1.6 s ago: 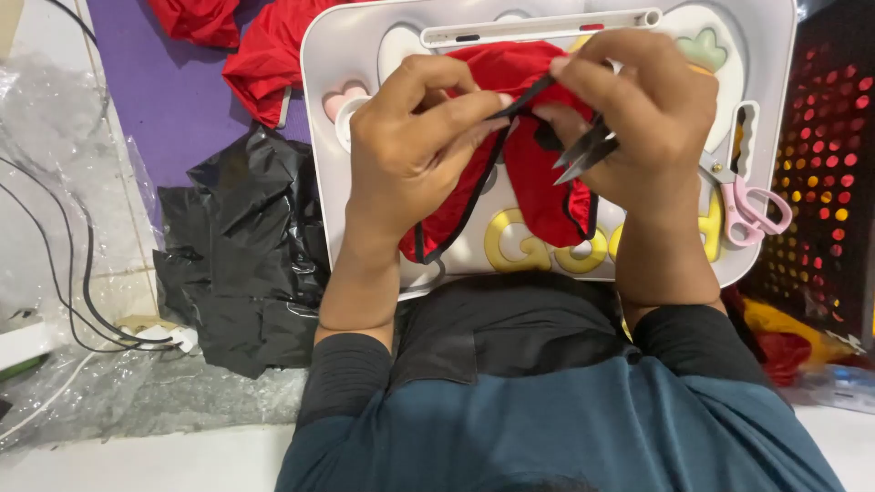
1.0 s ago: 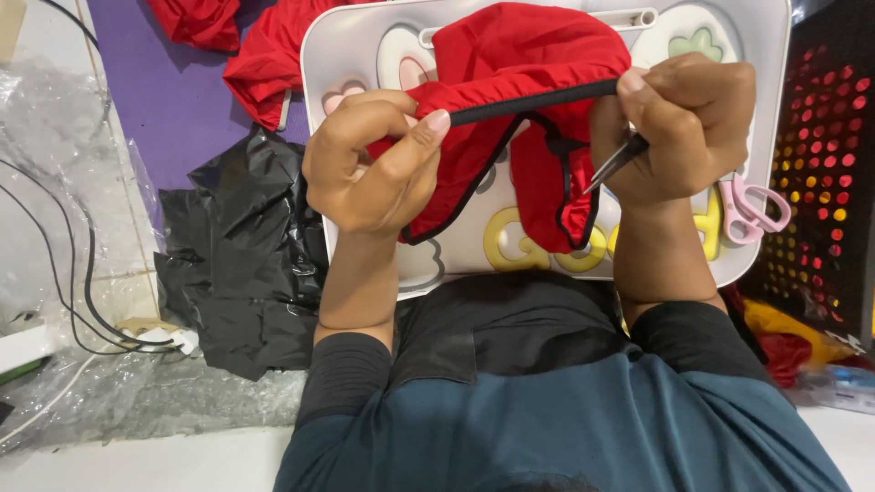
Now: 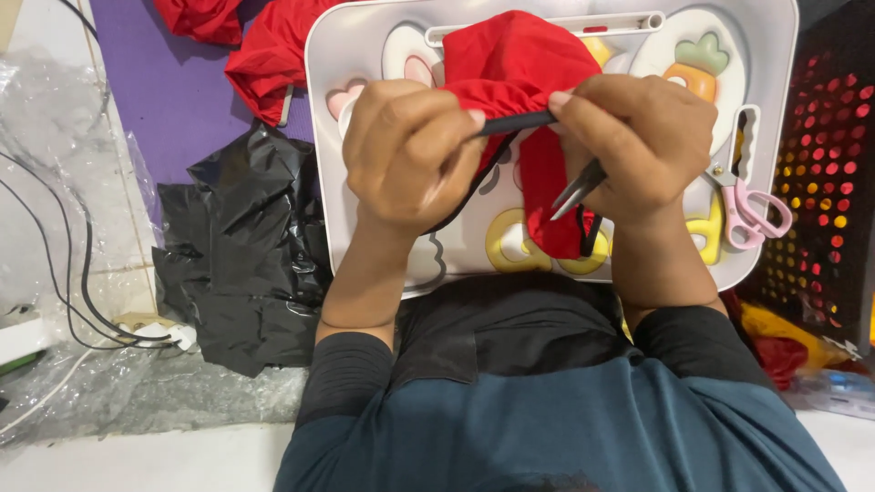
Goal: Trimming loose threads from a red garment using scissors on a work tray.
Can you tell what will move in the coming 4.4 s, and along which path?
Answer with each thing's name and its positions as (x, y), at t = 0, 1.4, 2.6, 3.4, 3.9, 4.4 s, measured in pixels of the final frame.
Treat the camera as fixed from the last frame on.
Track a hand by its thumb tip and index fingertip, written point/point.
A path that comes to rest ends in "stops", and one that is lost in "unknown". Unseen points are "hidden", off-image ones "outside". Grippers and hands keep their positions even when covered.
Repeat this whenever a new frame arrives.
red garment with black trim: (522, 98) (533, 106) (534, 131) (506, 124) (506, 128) (521, 113)
black thread snips: (582, 186) (602, 137) (628, 95) (547, 88) (553, 95) (599, 76)
left hand: (463, 103)/(472, 118) (466, 98)/(497, 84) (495, 104)/(505, 115) (475, 87)/(492, 86) (481, 95)/(510, 84) (491, 91)/(513, 70)
right hand: (572, 91)/(563, 95) (552, 86)/(586, 46) (566, 61)/(570, 61) (544, 93)/(561, 68) (540, 100)/(566, 70) (581, 101)/(602, 45)

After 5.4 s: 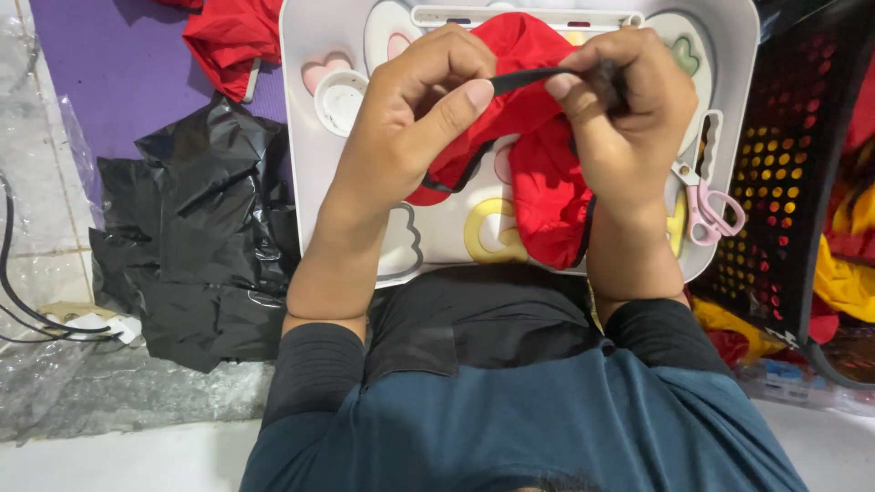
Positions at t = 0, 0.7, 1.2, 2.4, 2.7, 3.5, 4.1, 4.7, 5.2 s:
red garment with black trim: (520, 112) (511, 108) (534, 142) (514, 134) (512, 122) (531, 125) (562, 109) (548, 96) (531, 107)
black thread snips: (612, 85) (558, 74) (575, 111) (621, 89) (613, 66) (596, 69) (689, 70) (666, 67) (578, 70)
left hand: (489, 86)/(482, 106) (479, 74)/(496, 74) (486, 111)/(524, 105) (474, 122)/(521, 95) (464, 101)/(505, 71) (510, 102)/(519, 80) (526, 97)/(541, 116) (534, 133)/(547, 103) (499, 81)/(503, 48)
right hand: (559, 67)/(577, 72) (554, 75)/(568, 59) (539, 95)/(552, 76) (565, 77)/(580, 76) (571, 82)/(605, 34) (597, 86)/(613, 49) (624, 51)/(657, 44) (598, 48)/(600, 46) (568, 96)/(590, 49)

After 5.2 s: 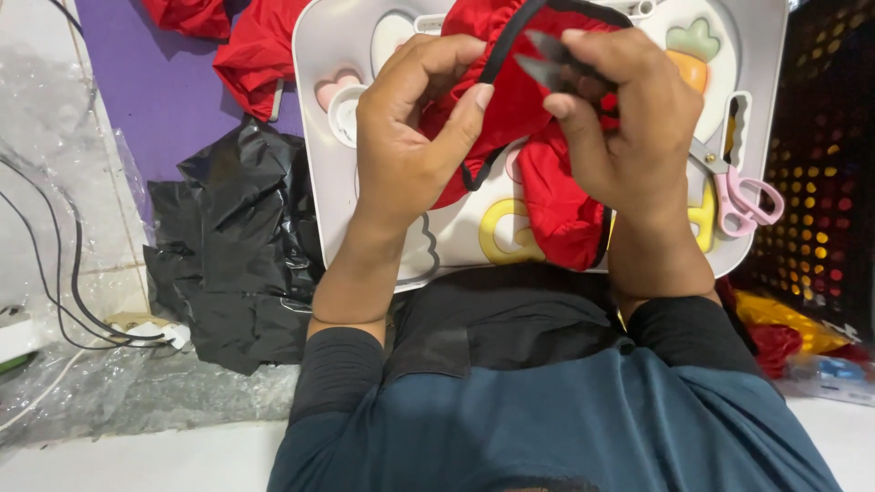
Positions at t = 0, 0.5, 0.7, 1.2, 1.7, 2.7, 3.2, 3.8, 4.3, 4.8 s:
red garment with black trim: (517, 109) (512, 112) (513, 111) (506, 118) (506, 112) (543, 93) (531, 95) (513, 107) (530, 100) (518, 98)
black thread snips: (563, 68) (536, 68) (537, 64) (527, 79) (533, 77) (680, 81) (696, 81) (569, 128) (609, 128) (637, 73)
left hand: (483, 87)/(484, 54) (485, 85)/(485, 53) (486, 85)/(487, 52) (480, 94)/(484, 44) (481, 91)/(481, 41) (430, 105)/(424, 94) (397, 84)/(391, 80) (473, 89)/(480, 71) (426, 73)/(434, 103) (444, 62)/(457, 67)
right hand: (555, 94)/(574, 45) (540, 80)/(559, 59) (543, 78)/(560, 47) (530, 95)/(552, 63) (538, 89)/(556, 67) (656, 28)/(665, 34) (668, 27)/(683, 41) (524, 102)/(556, 75) (612, 78)/(623, 78) (614, 43)/(617, 46)

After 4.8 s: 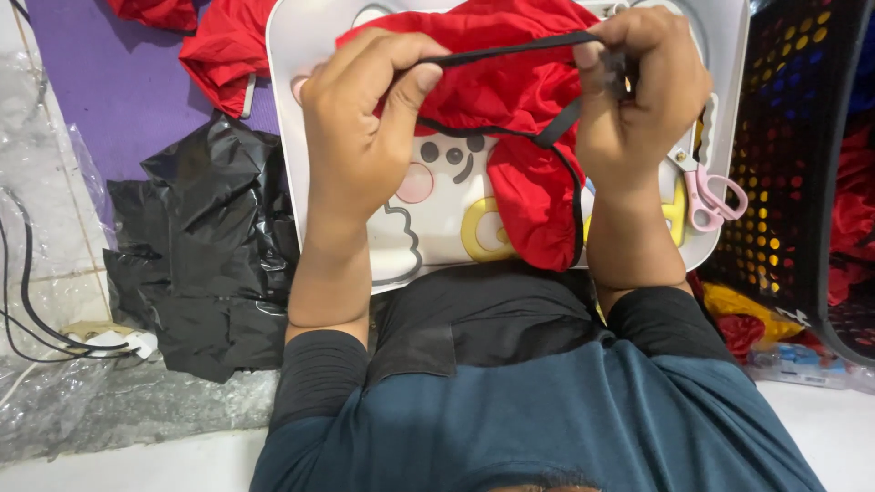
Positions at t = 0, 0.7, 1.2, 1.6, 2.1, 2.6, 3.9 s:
red garment with black trim: (503, 96) (484, 112) (477, 121) (497, 121) (495, 80) (472, 74) (464, 92)
black thread snips: (618, 74) (554, 57) (508, 85) (565, 80) (660, 114) (645, 123) (626, 137)
left hand: (431, 58)/(443, 63) (433, 73)/(435, 90) (450, 89)/(449, 98) (454, 107)/(470, 84) (361, 77)/(352, 46) (482, 95)/(433, 12) (413, 101)/(420, 126)
right hand: (596, 43)/(598, 46) (545, 83)/(561, 36) (507, 90)/(523, 69) (539, 90)/(574, 27) (642, 48)/(646, 60) (614, 54)/(630, 69) (615, 77)/(630, 90)

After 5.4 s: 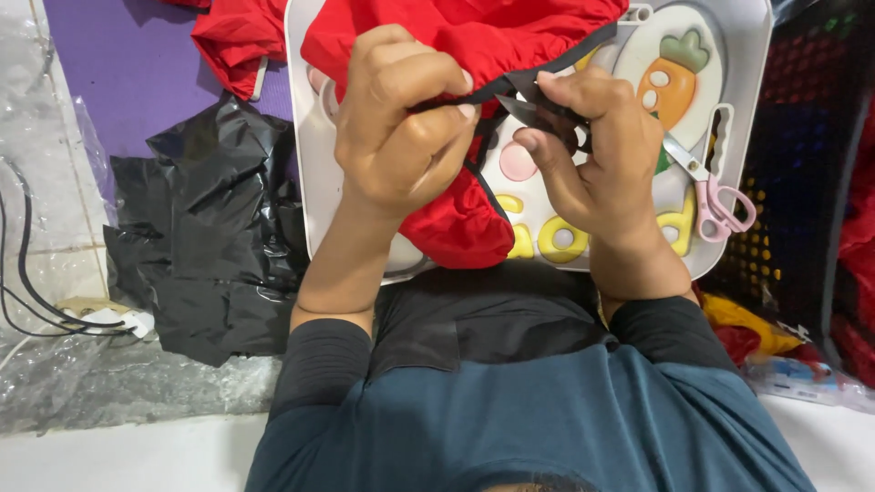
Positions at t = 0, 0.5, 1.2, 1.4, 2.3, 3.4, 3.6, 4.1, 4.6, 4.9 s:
red garment with black trim: (479, 68) (488, 64) (487, 117) (491, 136) (457, 149) (466, 172) (493, 104) (492, 139) (478, 136) (480, 125)
black thread snips: (544, 109) (562, 100) (663, 56) (650, 53) (534, 73) (595, 78) (671, 54) (659, 51) (663, 42) (558, 74)
left hand: (462, 79)/(456, 118) (478, 76)/(472, 106) (494, 88)/(493, 96) (507, 108)/(498, 120) (485, 84)/(488, 77) (507, 91)/(540, 69) (485, 54)/(508, 47) (515, 102)/(540, 82) (478, 96)/(515, 56) (488, 89)/(511, 24)
right hand: (521, 132)/(550, 85) (554, 119)/(569, 82) (620, 47)/(626, 54) (612, 47)/(616, 55) (523, 92)/(550, 56) (545, 80)/(564, 66) (619, 57)/(633, 48) (609, 52)/(613, 44) (640, 67)/outside (540, 86)/(569, 52)

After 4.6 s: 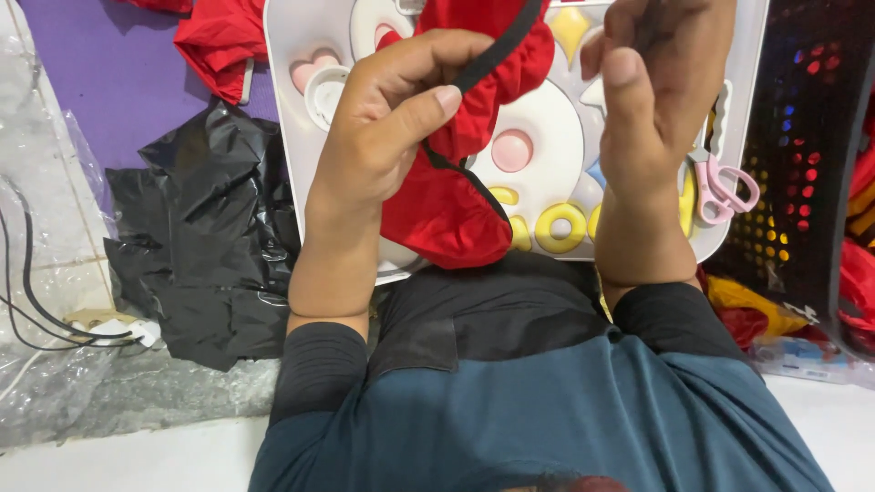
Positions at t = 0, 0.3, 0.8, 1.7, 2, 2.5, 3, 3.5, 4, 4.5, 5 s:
red garment with black trim: (462, 134) (463, 123) (465, 116) (485, 83) (513, 74) (505, 73) (493, 80) (487, 79) (477, 85) (466, 123) (481, 90)
black thread snips: (651, 25) (543, 63) (524, 61) (610, 98) (640, 70) (642, 37) outside outside (580, 37) (510, 76) (577, 17)
left hand: (458, 93)/(495, 47) (470, 85)/(489, 14) (476, 92)/(494, 9) (522, 110)/(536, 93) (508, 110)/(509, 104) (505, 111)/(509, 102) (436, 92)/(435, 69) (436, 70)/(443, 43) (441, 52)/(442, 38) (468, 82)/(486, 26) (462, 71)/(473, 9)
right hand: (628, 52)/outside (526, 77)/(554, 40) (520, 74)/(540, 51) (555, 98)/(577, 69) (598, 56)/(613, 32) (596, 21)/outside (616, 15)/outside outside (565, 55)/outside (503, 105)/(520, 46) (559, 28)/outside

